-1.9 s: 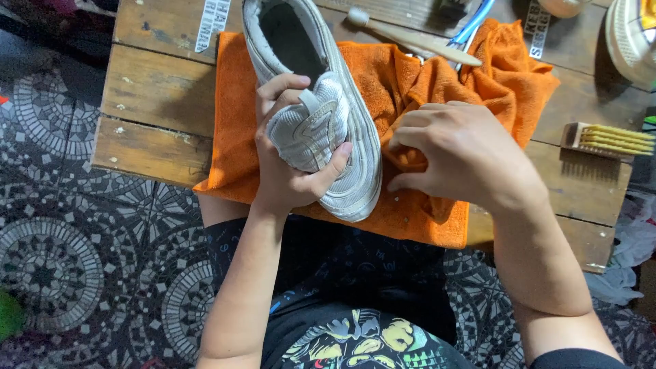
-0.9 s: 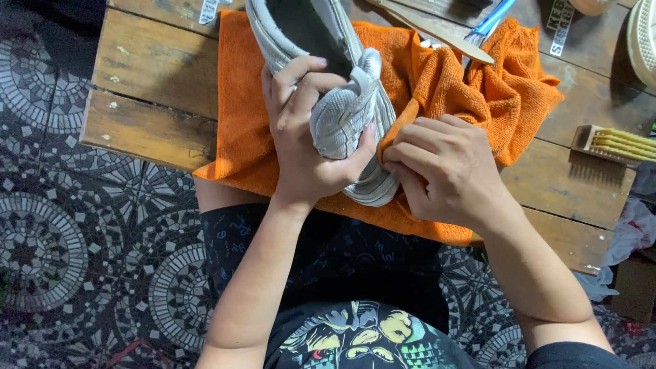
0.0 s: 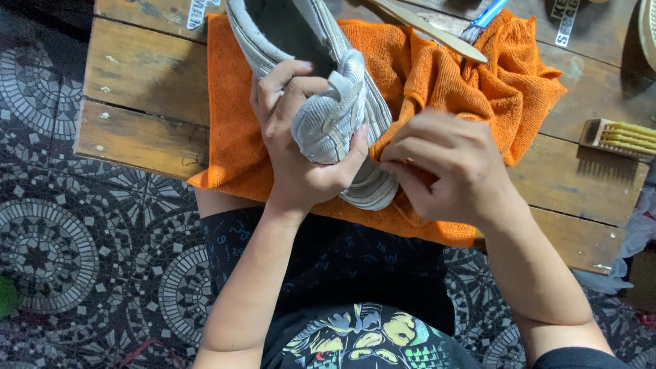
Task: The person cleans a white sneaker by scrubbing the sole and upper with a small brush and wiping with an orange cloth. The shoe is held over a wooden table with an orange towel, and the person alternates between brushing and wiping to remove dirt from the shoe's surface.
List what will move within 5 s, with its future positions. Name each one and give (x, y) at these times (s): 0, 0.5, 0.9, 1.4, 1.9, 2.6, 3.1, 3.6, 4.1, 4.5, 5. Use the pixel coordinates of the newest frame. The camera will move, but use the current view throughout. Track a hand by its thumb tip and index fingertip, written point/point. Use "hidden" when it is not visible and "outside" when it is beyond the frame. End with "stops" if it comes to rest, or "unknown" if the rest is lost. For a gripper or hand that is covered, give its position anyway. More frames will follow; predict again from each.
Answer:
orange towel: (430, 94) (417, 97) (422, 108) (427, 109) (424, 99) (430, 94) (419, 88) (425, 78) (428, 95) (426, 98) (421, 88)
left hand: (365, 127)/(331, 97) (363, 128)/(329, 96) (363, 127)/(333, 97) (364, 128)/(332, 97) (364, 126)/(333, 98) (366, 126)/(332, 97) (359, 130)/(302, 75) (360, 126)/(331, 95) (365, 133)/(337, 102) (366, 131)/(335, 103) (365, 135)/(333, 105)
right hand: (378, 156)/(387, 165) (384, 148)/(389, 149) (397, 162)/(386, 172) (375, 169)/(381, 186) (390, 145)/(394, 167) (390, 136)/(396, 151) (403, 117)/(414, 130) (369, 128)/(378, 140) (376, 154)/(382, 170) (376, 153)/(379, 168) (395, 126)/(383, 147)

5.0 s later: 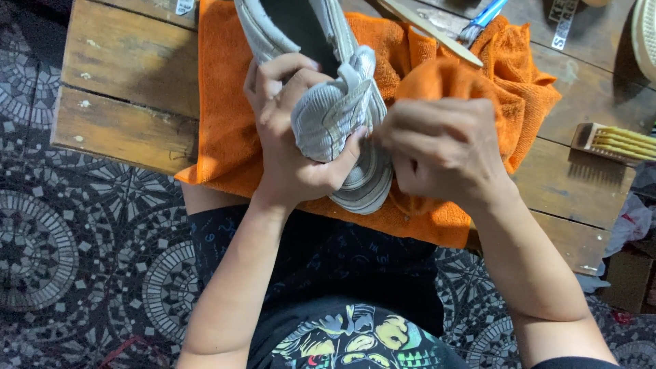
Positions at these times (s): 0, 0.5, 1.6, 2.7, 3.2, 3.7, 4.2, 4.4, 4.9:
orange towel: (425, 86) (425, 99) (412, 109) (430, 67) (419, 71) (417, 77) (425, 84) (423, 82) (427, 92)
left hand: (366, 133)/(333, 101) (365, 130)/(335, 96) (357, 129)/(307, 66) (368, 130)/(337, 99) (352, 138)/(317, 70) (351, 135)/(325, 92) (348, 130)/(341, 94) (350, 135)/(332, 102) (355, 137)/(337, 101)
right hand: (396, 124)/(384, 145) (401, 152)/(381, 164) (417, 97)/(425, 105) (379, 116)/(385, 117) (385, 114)/(385, 117) (373, 121)/(366, 124) (365, 127)/(365, 132) (370, 121)/(367, 126) (367, 140)/(364, 146)

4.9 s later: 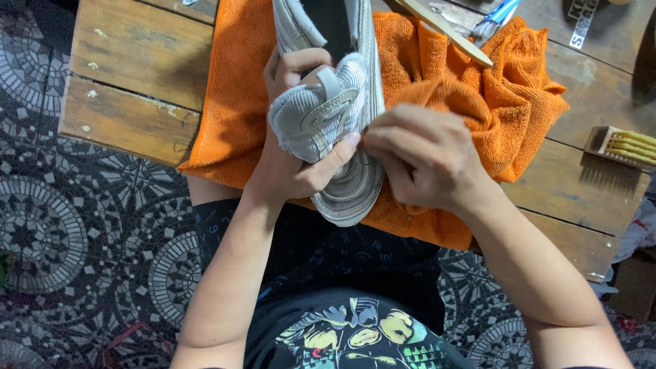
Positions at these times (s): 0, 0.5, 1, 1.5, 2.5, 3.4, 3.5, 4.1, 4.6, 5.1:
white sneaker: (331, 103) (332, 103) (334, 104) (320, 103) (297, 78) (284, 70) (286, 71) (289, 71) stops
orange towel: (433, 92) (430, 88) (432, 113) (436, 135) (413, 134) stops
wooden toothbrush: (441, 28) (441, 28) (441, 28) (441, 28) (416, 5) hidden hidden hidden outside hidden
left hand: (358, 136)/(341, 99) (359, 138)/(344, 104) (362, 138)/(345, 104) (337, 136)/(305, 82) (327, 110)/(288, 80) (324, 111)/(281, 63) (325, 110)/(279, 62) (331, 114)/(259, 53) (332, 117)/(253, 61) (331, 114)/(251, 60)
right hand: (369, 140)/(366, 146) (374, 129)/(372, 142) (373, 171)/(374, 187) (464, 159)/(470, 164) (454, 55)/(463, 50) outside outside outside outside outside

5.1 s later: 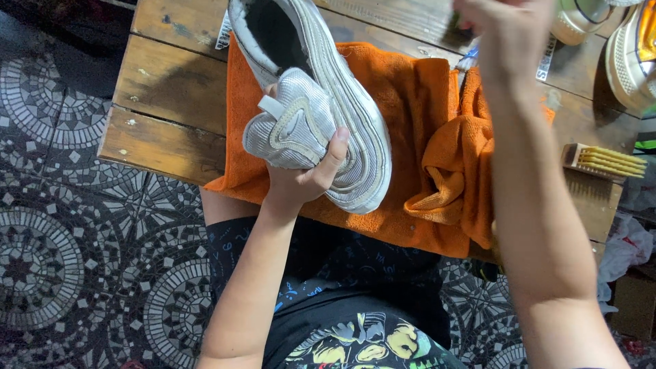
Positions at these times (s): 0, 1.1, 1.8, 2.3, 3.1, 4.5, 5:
white sneaker: (310, 103) (326, 118) (327, 116) (327, 117) (330, 116) (337, 110) (335, 105)
wooden toothbrush: hidden (425, 158) (416, 152) (426, 140) (424, 138) (419, 153) (406, 168)
left hand: (341, 136)/(276, 92) (353, 138)/(333, 111) (350, 139)/(323, 104) (349, 146)/(336, 122) (351, 144)/(321, 97) (358, 141)/(337, 97) (357, 138)/(335, 92)
right hand: (456, 3)/(469, 7) (423, 134)/(466, 138) (415, 136)/(454, 135) (421, 120)/(463, 125) (416, 125)/(457, 118) (401, 147)/(445, 141) (385, 162)/(429, 156)

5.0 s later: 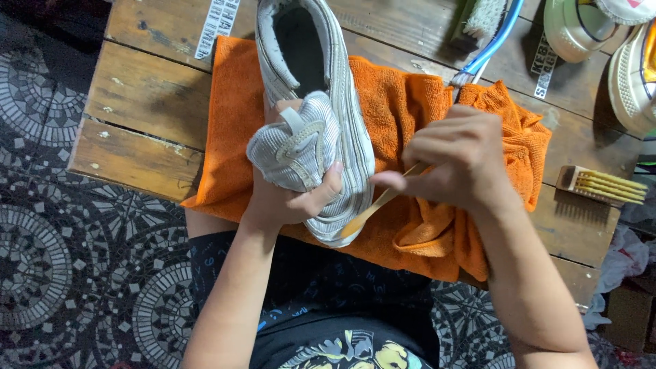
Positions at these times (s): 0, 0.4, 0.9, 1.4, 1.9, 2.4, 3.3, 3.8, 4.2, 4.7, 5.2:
white sneaker: (313, 125) (312, 124) (315, 132) (319, 133) stops
wooden toothbrush: (387, 196) (407, 168) (395, 192) (396, 186) (398, 166) (407, 148) (395, 185) (396, 174) (397, 174) (388, 190) (387, 194)
left hand: (338, 159)/(312, 111) (337, 160)/(313, 114) (326, 181)/(283, 109) (329, 179)/(310, 124) (330, 179)/(314, 131) (332, 175)/(313, 129) (333, 180)/(319, 126) (332, 180)/(299, 112) (333, 183)/(299, 116) (332, 183)/(294, 116) (334, 181)/(307, 118)
right hand: (368, 185)/(416, 177) (397, 153)/(440, 151) (388, 188)/(425, 170) (387, 176)/(424, 168) (394, 146)/(429, 146) (406, 118)/(441, 126) (385, 168)/(426, 170) (396, 149)/(431, 158) (394, 150)/(428, 156) (373, 180)/(412, 171) (367, 189)/(413, 175)

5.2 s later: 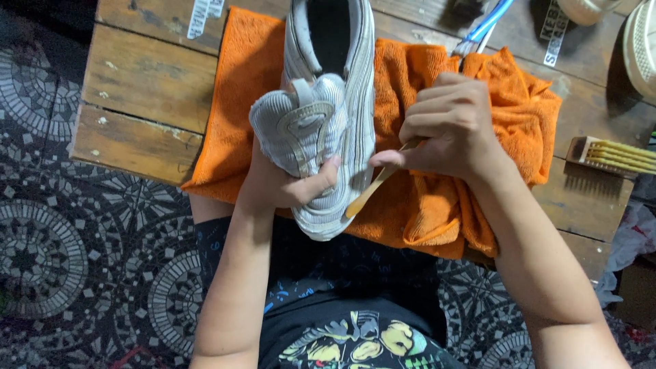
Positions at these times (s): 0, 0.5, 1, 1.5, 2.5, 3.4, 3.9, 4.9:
wooden toothbrush: (388, 172) (398, 157) (402, 169) (392, 165) (396, 156) (396, 159) (393, 175) (396, 172)
left hand: (335, 161)/(305, 95) (333, 158)/(314, 109) (328, 159)/(302, 96) (331, 166)/(299, 92) (331, 161)/(310, 102) (334, 166)/(310, 96) (334, 165)/(313, 100) (336, 165)/(292, 88)
right hand: (367, 168)/(415, 153) (388, 177)/(408, 150) (397, 185)/(399, 167) (381, 175)/(399, 163) (404, 152)/(414, 154) (399, 156)/(407, 159) (383, 183)/(417, 177) (390, 183)/(413, 177)

